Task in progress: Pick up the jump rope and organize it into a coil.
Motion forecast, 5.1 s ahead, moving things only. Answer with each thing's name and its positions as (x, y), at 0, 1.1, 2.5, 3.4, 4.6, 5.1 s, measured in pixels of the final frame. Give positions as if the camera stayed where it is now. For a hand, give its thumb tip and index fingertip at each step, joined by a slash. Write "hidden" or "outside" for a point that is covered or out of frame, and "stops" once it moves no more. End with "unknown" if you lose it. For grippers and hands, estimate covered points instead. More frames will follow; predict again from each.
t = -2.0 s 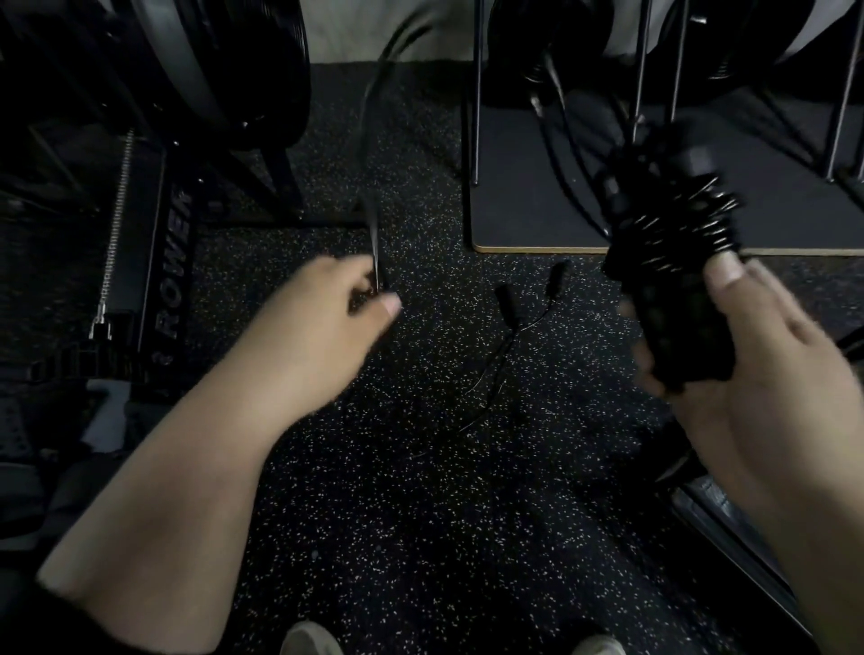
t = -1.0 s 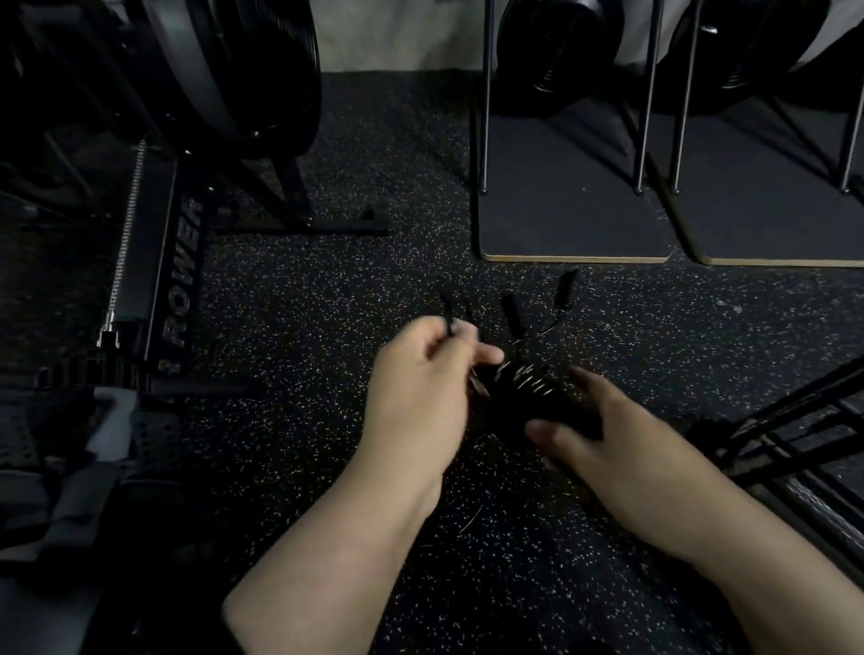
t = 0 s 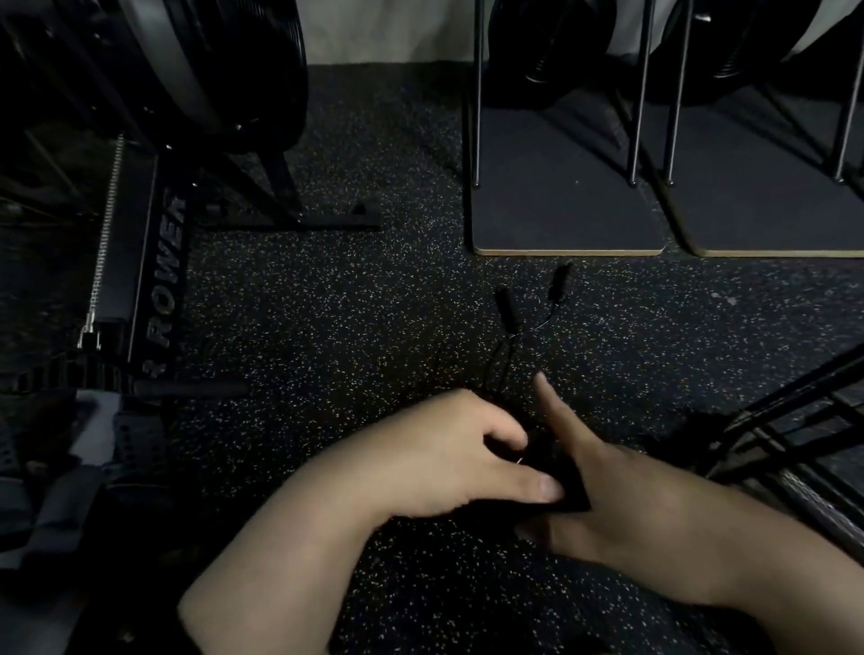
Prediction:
black jump rope with thick ribbed foam handles: (537, 479) (577, 501) (454, 470) (357, 367) (402, 364) (407, 307)
left hand: (570, 476)/(542, 444) (327, 342)/(348, 328) (504, 433)/(495, 422) (386, 319)/(387, 295) (458, 315)/(457, 312) (402, 218)/(408, 203)
right hand: (539, 516)/(581, 348) (601, 484)/(544, 455) (512, 367)/(563, 305) (541, 391)/(566, 367) outside/(446, 29) (455, 340)/(455, 362)

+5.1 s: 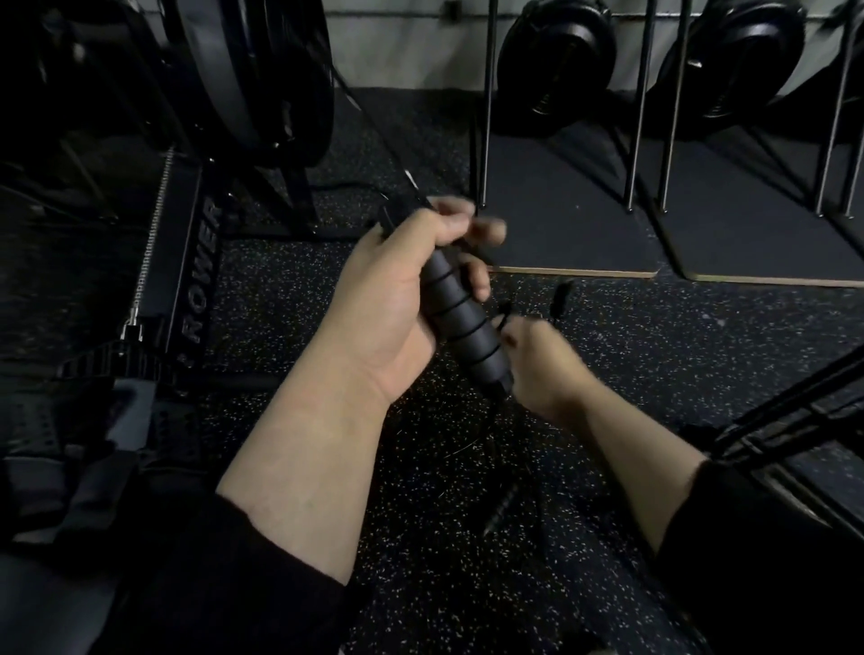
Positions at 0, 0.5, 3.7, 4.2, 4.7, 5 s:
black jump rope with thick ribbed foam handles: (452, 304) (428, 351) hidden hidden hidden (461, 292)
black jump rope with slim handles: (553, 308) (553, 308) (553, 308) (553, 308) (553, 308) (529, 329)
left hand: (466, 230)/(475, 218) (470, 325)/(476, 304) unknown
right hand: (483, 338)/(483, 356) outside/(514, 24) unknown

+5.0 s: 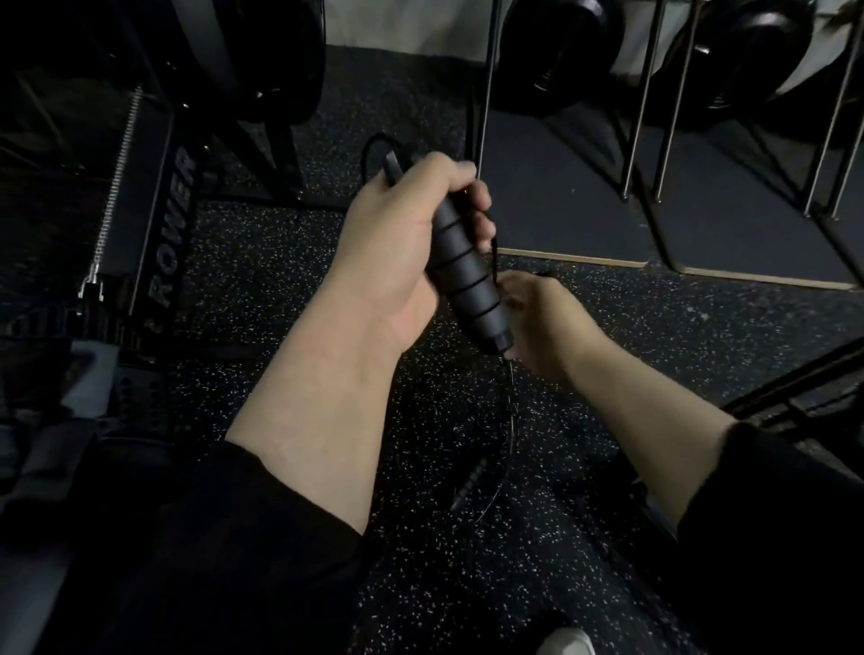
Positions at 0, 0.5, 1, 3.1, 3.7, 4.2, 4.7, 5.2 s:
black jump rope with thick ribbed foam handles: (456, 263) (391, 261) hidden hidden (449, 262) (496, 400) (460, 391) (467, 387)
black jump rope with slim handles: (511, 326) (492, 347) hidden (512, 461) stops
left hand: (471, 182)/(468, 190) (406, 179)/(401, 169) unknown
right hand: (494, 302)/(482, 305) (611, 79)/(584, 112) unknown

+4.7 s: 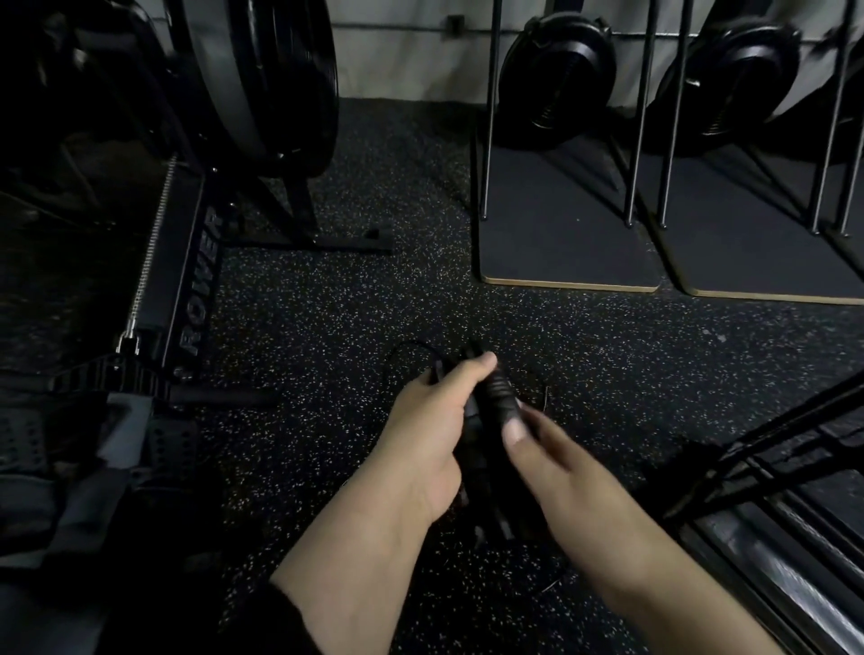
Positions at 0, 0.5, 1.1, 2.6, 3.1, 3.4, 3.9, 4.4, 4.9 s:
black jump rope with thick ribbed foam handles: (489, 439) (494, 434) (566, 429) hidden (577, 430) (542, 503) (570, 381) (572, 434) (536, 480)
left hand: (503, 362)/(505, 383) (497, 353)/(501, 367) (486, 340)/(515, 324) unknown
right hand: (502, 418)/(485, 397) (489, 445)/(478, 443) (578, 479)/(547, 468) unknown

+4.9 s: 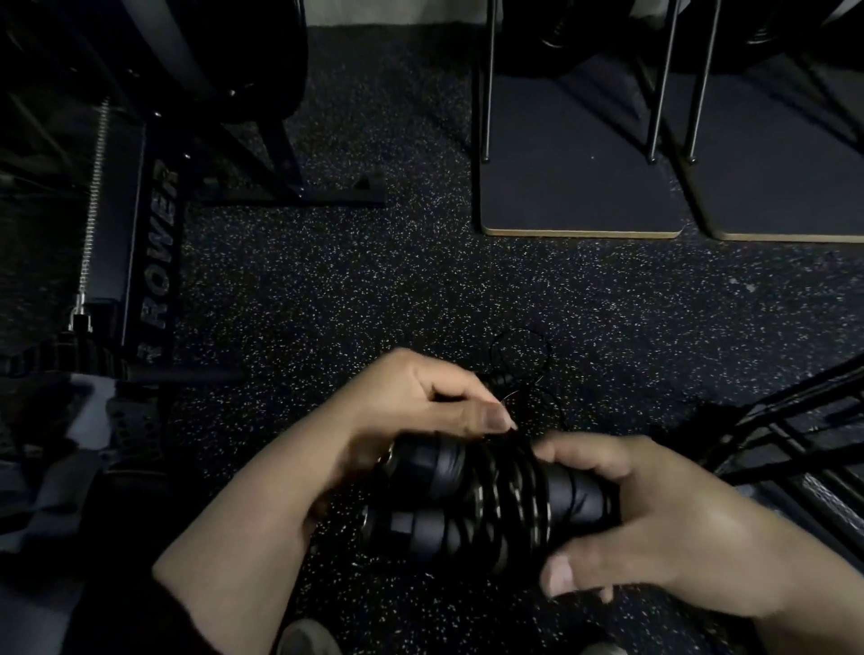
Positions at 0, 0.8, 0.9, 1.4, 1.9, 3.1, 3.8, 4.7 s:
black jump rope with thick ribbed foam handles: (493, 502) (546, 356) (544, 350) (577, 375) (525, 488) (547, 481) (611, 358) (540, 487)
left hand: (506, 420)/(513, 428) (553, 376)/(538, 413) (544, 374)/(532, 401) (522, 408)/(524, 420) (490, 465)/(476, 421) (517, 465)/(502, 413) (531, 373)/(541, 430) (501, 451)/(481, 439)
right hand: (533, 581)/(506, 502) (537, 419)/(559, 315) (574, 388)/(551, 333) (546, 414)/(567, 344) (531, 568)/(500, 411) (556, 542)/(514, 428) (618, 387)/(631, 297) (555, 542)/(502, 432)

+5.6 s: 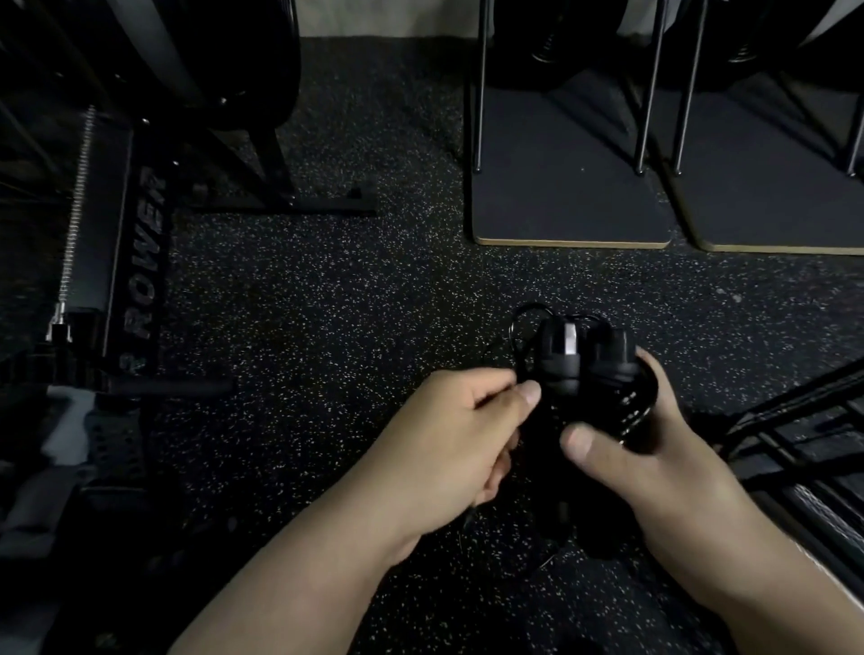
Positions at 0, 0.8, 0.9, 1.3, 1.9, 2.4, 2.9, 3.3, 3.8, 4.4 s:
black jump rope with thick ribbed foam handles: (589, 412) (599, 424) (599, 423) (583, 436) (593, 436) (593, 449) (577, 444) (580, 462) (589, 470) (578, 458)
left hand: (531, 391)/(520, 440) (481, 336)/(491, 362) (463, 309)/(494, 355) (424, 303)/(470, 264) (562, 393)/(555, 340) (554, 388)/(565, 331) (547, 401)/(551, 363) (555, 419)/(567, 388) (563, 435)/(573, 414) (552, 414)/(569, 369)
right hand: (548, 445)/(566, 342) (561, 407)/(567, 367) (565, 406)/(564, 362) (565, 414)/(547, 385) (543, 418)/(552, 366) (595, 433)/(588, 394) (582, 381)/(584, 378) (574, 399)/(563, 418) (583, 419)/(565, 440) (566, 419)/(569, 404)

